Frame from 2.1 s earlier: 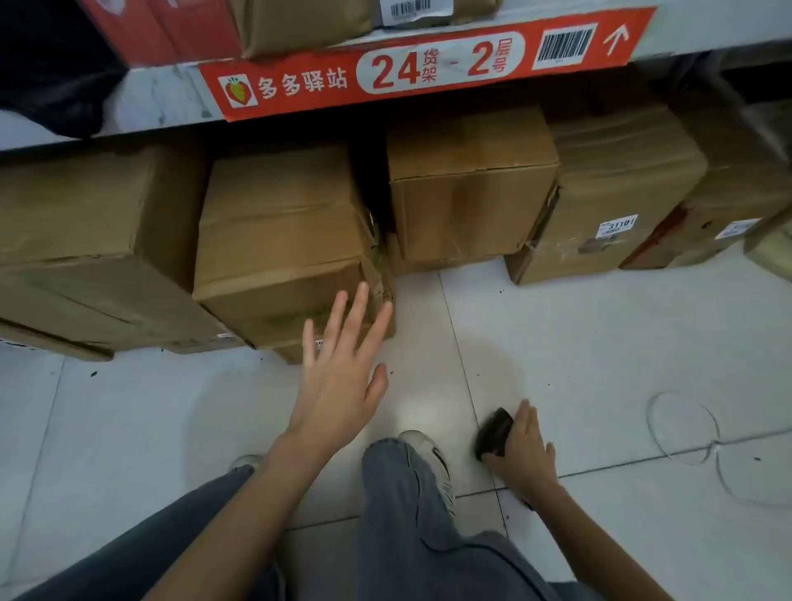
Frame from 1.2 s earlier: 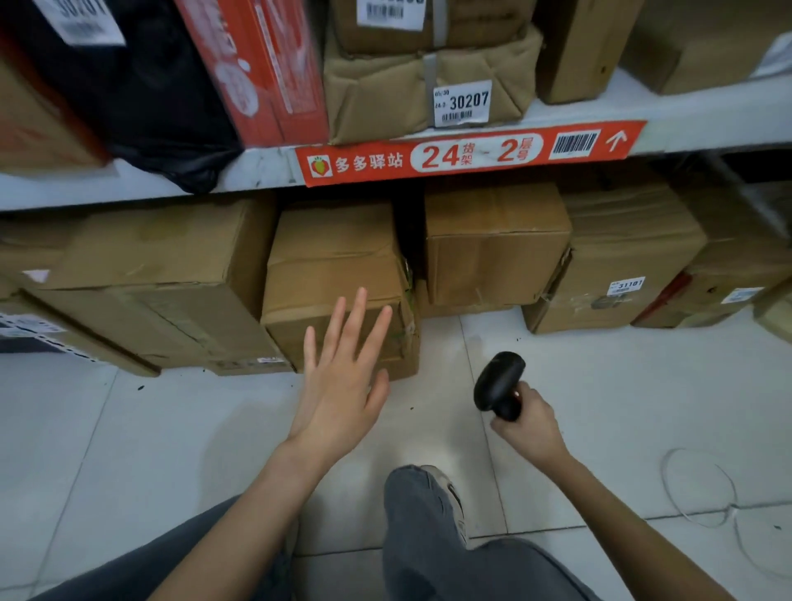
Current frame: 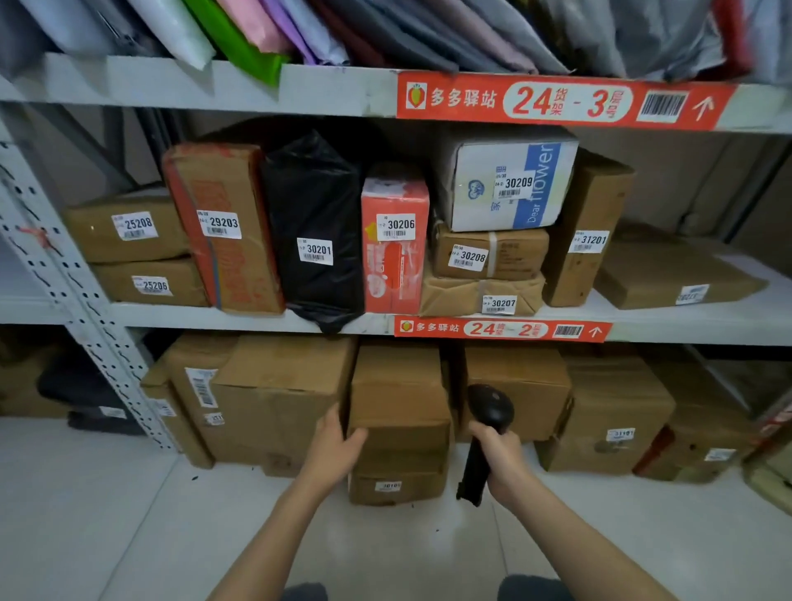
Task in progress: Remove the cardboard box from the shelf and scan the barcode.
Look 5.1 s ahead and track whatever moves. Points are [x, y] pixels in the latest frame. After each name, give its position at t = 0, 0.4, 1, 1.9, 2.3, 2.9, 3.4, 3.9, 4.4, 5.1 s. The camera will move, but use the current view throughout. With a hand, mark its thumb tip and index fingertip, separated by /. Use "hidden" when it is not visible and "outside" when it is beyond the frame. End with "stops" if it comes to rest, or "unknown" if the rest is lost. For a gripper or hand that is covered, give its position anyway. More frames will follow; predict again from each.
black barcode scanner: [485, 434] [459, 424] [471, 438] outside outside outside outside outside outside outside
cardboard box with green-printed tape: [398, 411] [397, 413] [406, 430] outside outside outside outside outside outside outside
left hand: [366, 423]/[339, 398] [373, 429]/[349, 423] [381, 438]/[364, 423] outside outside outside outside outside outside outside
right hand: [465, 431]/[471, 430] [440, 432]/[447, 425] [456, 447]/[464, 440] outside outside outside outside outside outside outside

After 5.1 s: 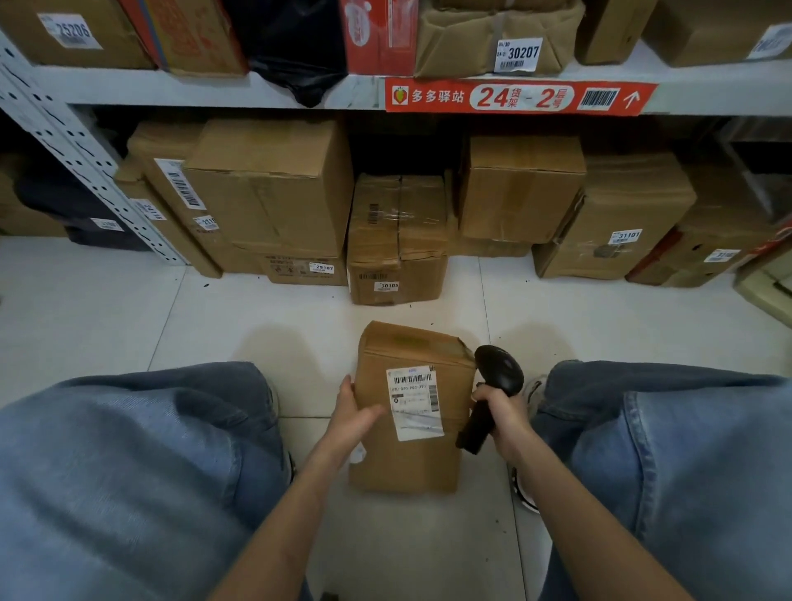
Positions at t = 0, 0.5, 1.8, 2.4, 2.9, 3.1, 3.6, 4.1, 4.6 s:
black barcode scanner: [489, 392] [475, 406] [476, 433] [480, 434] [483, 424] [483, 422] [460, 429] [462, 439] [457, 436]
cardboard box with green-printed tape: [410, 409] [406, 430] [417, 432] [421, 430] [410, 426] [407, 424] [383, 423] stops
left hand: [393, 402]/[365, 370] [386, 409]/[375, 391] [391, 457]/[377, 419] [411, 475]/[400, 418] [404, 463]/[370, 421] [400, 452]/[365, 418] [368, 403]/[331, 400] [365, 396]/[344, 397] [362, 393]/[336, 391]
right hand: [470, 398]/[473, 390] [454, 407]/[456, 404] [460, 442]/[463, 433] [459, 425]/[471, 424] [467, 420]/[469, 421] [468, 418]/[469, 421] [440, 432]/[443, 428] [442, 440]/[443, 438] [438, 435]/[435, 435]

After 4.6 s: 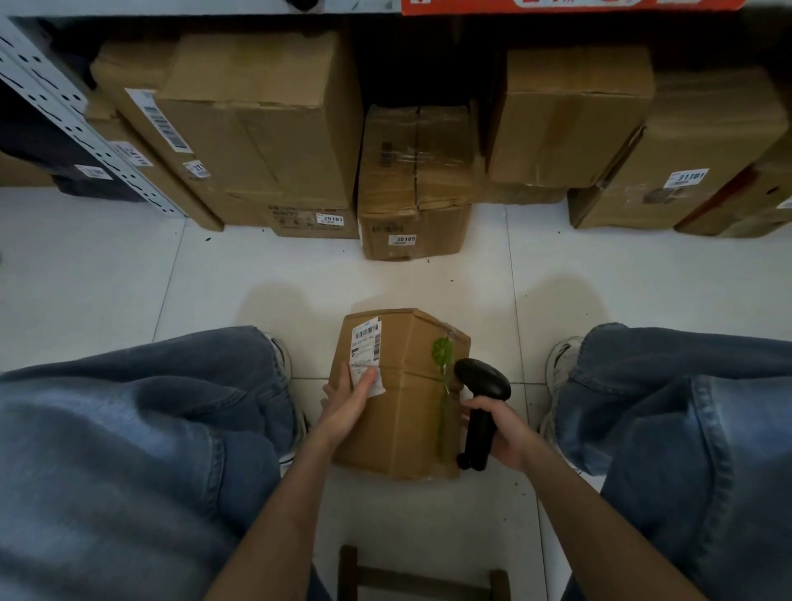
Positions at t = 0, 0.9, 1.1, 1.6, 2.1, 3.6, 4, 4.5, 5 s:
black barcode scanner: [480, 405] [489, 390] [476, 392] [474, 396] [477, 395] [481, 391] [485, 390] [477, 393] [479, 397]
cardboard box with green-printed tape: [400, 393] [412, 390] [411, 394] [405, 394] [404, 393] [399, 390] [390, 388] [371, 386] [365, 387]
left hand: [378, 362]/[349, 355] [416, 393]/[358, 348] [416, 402]/[354, 356] [418, 433]/[381, 361] [435, 440]/[389, 363] [432, 428]/[381, 359] [418, 417]/[367, 357] [378, 391]/[326, 361] [375, 399]/[315, 367]
right hand: [460, 405]/[457, 403] [467, 391]/[461, 378] [457, 392]/[457, 386] [451, 397]/[455, 391] [454, 395]/[453, 390] [456, 391]/[461, 379] [460, 392]/[466, 381] [457, 396]/[460, 388] [458, 402]/[461, 400]

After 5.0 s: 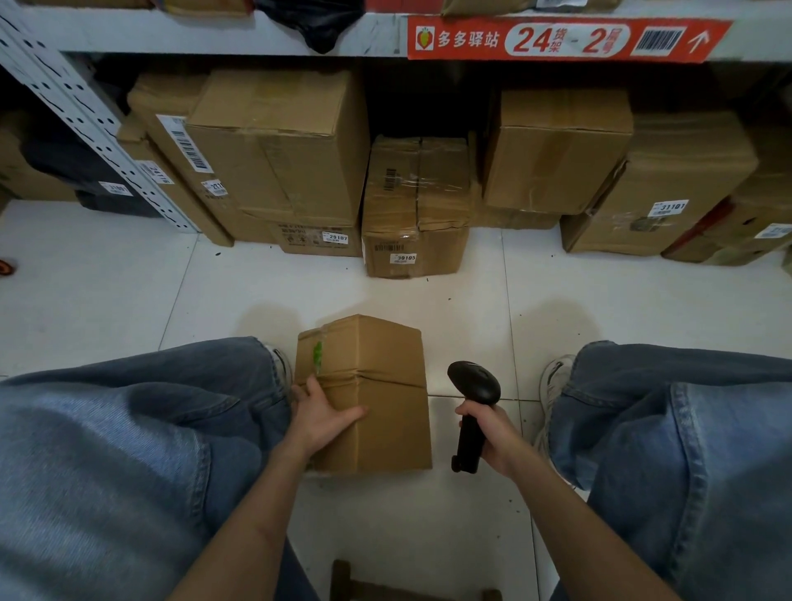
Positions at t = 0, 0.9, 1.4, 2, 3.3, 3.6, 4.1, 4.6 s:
black barcode scanner: [473, 408] [473, 406] [487, 410] [485, 411] [488, 407] [480, 403] [456, 407] [460, 405]
cardboard box with green-printed tape: [364, 395] [400, 394] [414, 394] [414, 395] [392, 390] [381, 388] [370, 388] [375, 391]
left hand: [373, 405]/[316, 376] [375, 401]/[350, 375] [397, 410]/[378, 375] [407, 434]/[379, 382] [391, 429]/[348, 387] [381, 408]/[335, 378] [362, 373]/[324, 370] [367, 375]/[324, 374]

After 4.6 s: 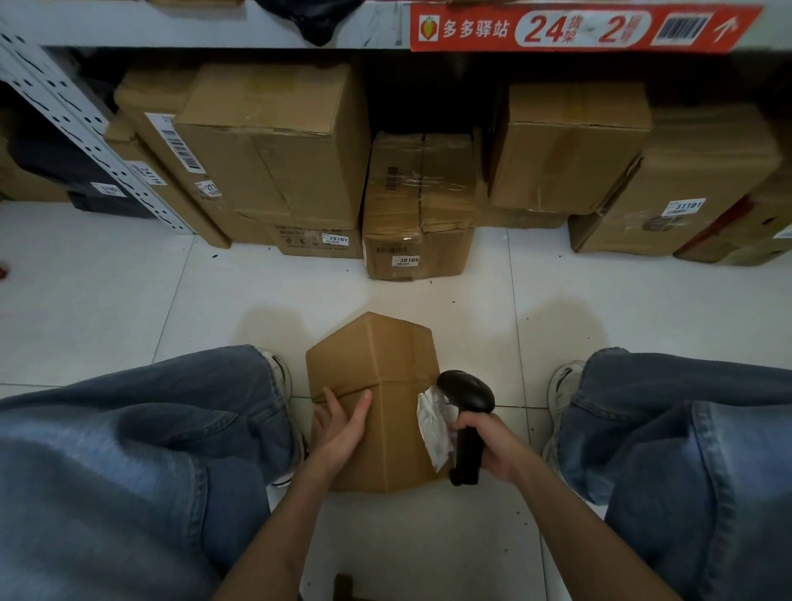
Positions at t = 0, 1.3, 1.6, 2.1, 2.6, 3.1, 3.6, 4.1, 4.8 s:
black barcode scanner: [467, 418] [475, 439] [469, 442] [487, 417] [512, 402] [509, 381] [514, 406] [494, 460] [506, 341]
cardboard box with green-printed tape: [377, 403] [394, 416] [395, 415] [400, 415] [427, 463] [424, 428] [431, 414] [425, 410] [406, 387]
left hand: [369, 387]/[324, 385] [375, 430]/[352, 405] [380, 429]/[355, 409] [370, 398]/[357, 388] [383, 392]/[356, 376] [395, 405]/[370, 370] [417, 426]/[382, 372] [422, 401]/[423, 352] [404, 436]/[387, 385]
right hand: [449, 429]/[447, 421] [458, 454]/[450, 440] [451, 456]/[446, 444] [466, 425]/[458, 399] [496, 401]/[478, 381] [490, 386]/[481, 361] [492, 411]/[484, 393] [473, 462]/[474, 459] [484, 348]/[480, 330]

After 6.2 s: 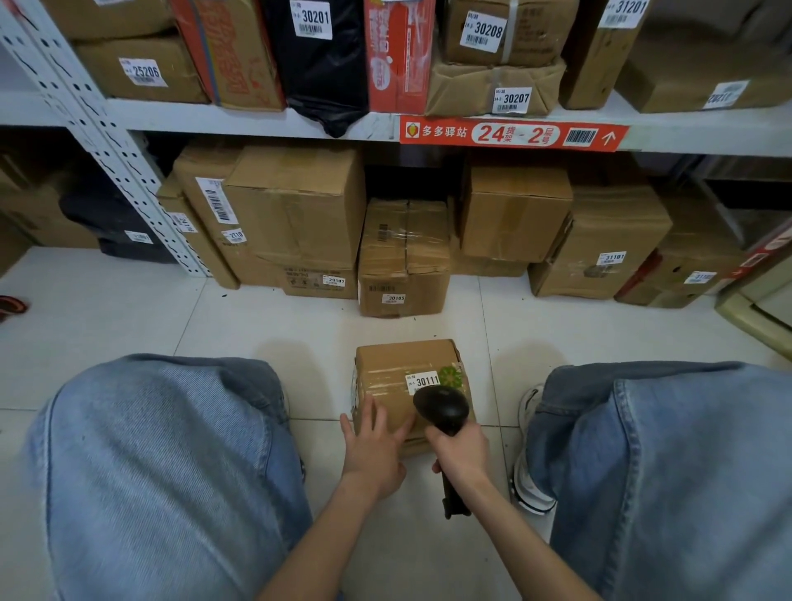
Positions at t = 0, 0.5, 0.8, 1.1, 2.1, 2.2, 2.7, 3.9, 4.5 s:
black barcode scanner: [447, 431] [444, 444] [442, 445] [442, 445] [441, 446] [441, 447] [442, 447] [440, 446] [482, 379]
left hand: [401, 458]/[412, 405] [401, 457]/[412, 409] [400, 457]/[410, 411] [398, 456]/[410, 411] [399, 457]/[410, 410] [399, 457]/[411, 411] [399, 458]/[410, 410] [400, 460]/[411, 410] [388, 392]/[384, 368]
right hand: [428, 428]/[435, 437] [423, 444]/[427, 450] [422, 445]/[425, 450] [420, 447]/[424, 450] [420, 447]/[424, 451] [421, 449]/[424, 450] [421, 446]/[423, 451] [419, 447]/[422, 446] [463, 374]/[460, 375]

